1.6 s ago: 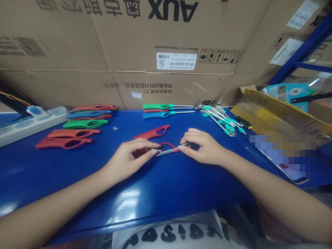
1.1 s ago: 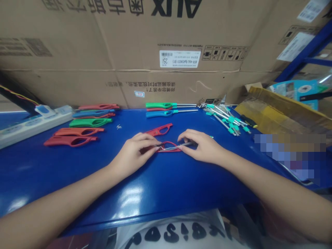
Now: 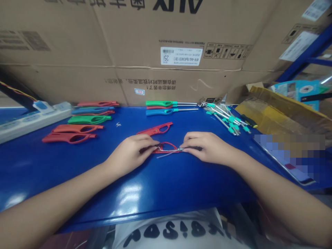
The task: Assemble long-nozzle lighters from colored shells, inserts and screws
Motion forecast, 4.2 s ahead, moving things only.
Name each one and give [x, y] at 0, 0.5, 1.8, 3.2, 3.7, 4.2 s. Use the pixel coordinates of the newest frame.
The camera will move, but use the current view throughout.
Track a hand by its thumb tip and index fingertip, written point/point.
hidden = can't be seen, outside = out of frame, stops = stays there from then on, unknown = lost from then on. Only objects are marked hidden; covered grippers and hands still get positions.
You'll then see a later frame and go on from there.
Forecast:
left hand: [157, 147]/[162, 145] [156, 147]/[162, 146] [154, 148]/[160, 149] [155, 154]/[157, 151] [156, 157]/[161, 152] [157, 160]/[161, 154]
right hand: [185, 150]/[180, 150] [184, 150]/[181, 151] [171, 153]/[172, 153] [174, 150]/[173, 150] stops

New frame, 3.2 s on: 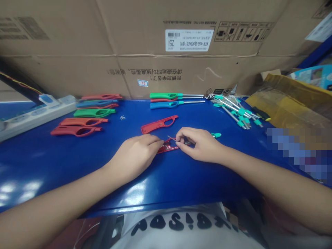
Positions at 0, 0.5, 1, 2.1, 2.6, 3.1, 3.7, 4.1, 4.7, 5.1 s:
metal nozzle with green tip and wires: [190, 142] [189, 142] [190, 143] [195, 148] [192, 146] [193, 145] [209, 136] [203, 143] stops
left hand: [160, 147]/[162, 145] [161, 151]/[166, 146] [162, 153]/[166, 148] [162, 152]/[171, 144] [160, 153]/[173, 149] [162, 154]/[171, 148] [161, 152]/[170, 144] [160, 151]/[169, 147] [161, 153]/[172, 149] [162, 154]/[171, 149]
right hand: [180, 144]/[179, 143] [179, 144]/[178, 144] [180, 144]/[179, 144] [185, 150]/[183, 151] [181, 150]/[182, 149] [181, 148]/[179, 147] [178, 158]/[169, 145] [206, 112]/[202, 105] [215, 111]/[213, 110] [219, 110]/[217, 110]

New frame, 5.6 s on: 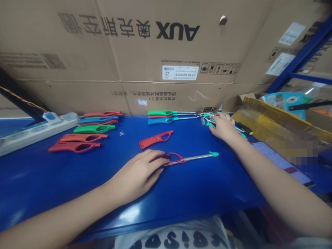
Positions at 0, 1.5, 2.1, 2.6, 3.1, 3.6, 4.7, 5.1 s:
red lighter shell half: [169, 160] [169, 160] [170, 160] [169, 159] [166, 161] [162, 161] [160, 165] [161, 164]
metal nozzle with green tip and wires: [199, 157] [199, 156] [200, 156] [199, 156] [198, 157] [190, 155] [210, 151] [188, 158]
small green plastic trigger: hidden [194, 134] [189, 140] [186, 141] [184, 139] [174, 157] [170, 162] [169, 162]
left hand: [160, 169]/[170, 163] [160, 170]/[173, 164] [161, 168]/[171, 169] [165, 171]/[168, 170] [163, 167]/[167, 165] [162, 165]/[167, 159] [163, 170]/[167, 160] [163, 169]/[170, 157]
right hand: [210, 126]/[210, 121] [192, 131]/[193, 135] [191, 136]/[187, 136] [184, 137]/[188, 137] [187, 142]/[189, 141] [179, 157]/[179, 159] [177, 164]/[178, 167] [175, 164]/[172, 154]

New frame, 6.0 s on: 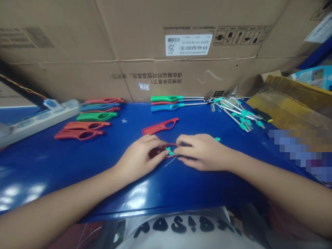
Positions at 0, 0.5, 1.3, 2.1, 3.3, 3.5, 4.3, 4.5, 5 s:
red lighter shell half: [163, 151] [164, 152] [162, 151] [172, 150] [170, 154] stops
metal nozzle with green tip and wires: [216, 140] [216, 139] [203, 143] [214, 144] [227, 141] stops
small green plastic trigger: [170, 151] [170, 150] [170, 148] [184, 148] [180, 150] stops
clear gas tank insert: [213, 108] [213, 108] hidden [196, 123] [169, 143] [169, 144] [169, 146] stops
left hand: [169, 152]/[169, 148] [165, 148]/[169, 143] [156, 157]/[157, 152] [164, 157]/[171, 149] [167, 144]/[168, 150] [167, 144]/[170, 149] [168, 146]/[171, 151] [168, 147]/[171, 152] [169, 146]/[170, 155]
right hand: [181, 158]/[176, 154] [182, 157]/[181, 157] [203, 116]/[206, 110] [199, 126]/[201, 125] [184, 151]/[184, 152] [181, 149]/[181, 149] [179, 147]/[179, 148] stops

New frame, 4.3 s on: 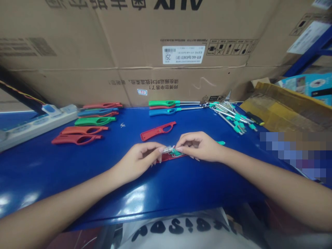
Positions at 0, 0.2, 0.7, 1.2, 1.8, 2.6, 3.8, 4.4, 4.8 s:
left hand: [165, 150]/[168, 154] [166, 151]/[169, 155] [167, 149]/[168, 159] [168, 150]/[168, 161] [168, 152]/[171, 152] [168, 152]/[171, 158] [168, 150]/[170, 158] [169, 151]/[171, 155] [163, 154]/[166, 154]
right hand: [176, 151]/[177, 151] [177, 150]/[177, 151] [175, 150]/[177, 151] [175, 150]/[176, 151] [173, 147]/[177, 149] [175, 150]/[177, 152] [174, 147]/[177, 149] [172, 147]/[176, 149] [177, 136]/[176, 144]

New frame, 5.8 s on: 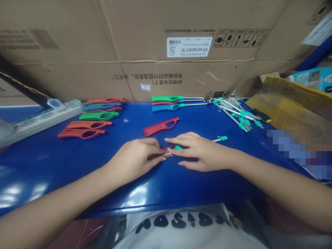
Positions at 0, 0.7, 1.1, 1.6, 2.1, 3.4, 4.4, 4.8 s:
red lighter shell half: [167, 153] [167, 153] [167, 154] [167, 153] [167, 153] [168, 152] [173, 150] [173, 150]
metal nozzle with green tip and wires: [215, 140] [221, 141] [221, 141] [222, 142] [222, 141] [196, 147] stops
left hand: [165, 157]/[168, 156] [165, 157]/[166, 156] [164, 157]/[166, 156] [165, 157]/[166, 155] [166, 156]/[169, 156] [166, 156]/[170, 152] [168, 162]/[184, 154] [168, 161]/[183, 154]
right hand: [182, 165]/[168, 155] [184, 165]/[168, 153] [187, 170]/[169, 155] [186, 169]/[168, 154] [187, 170]/[170, 155] [185, 151]/[183, 151] stops

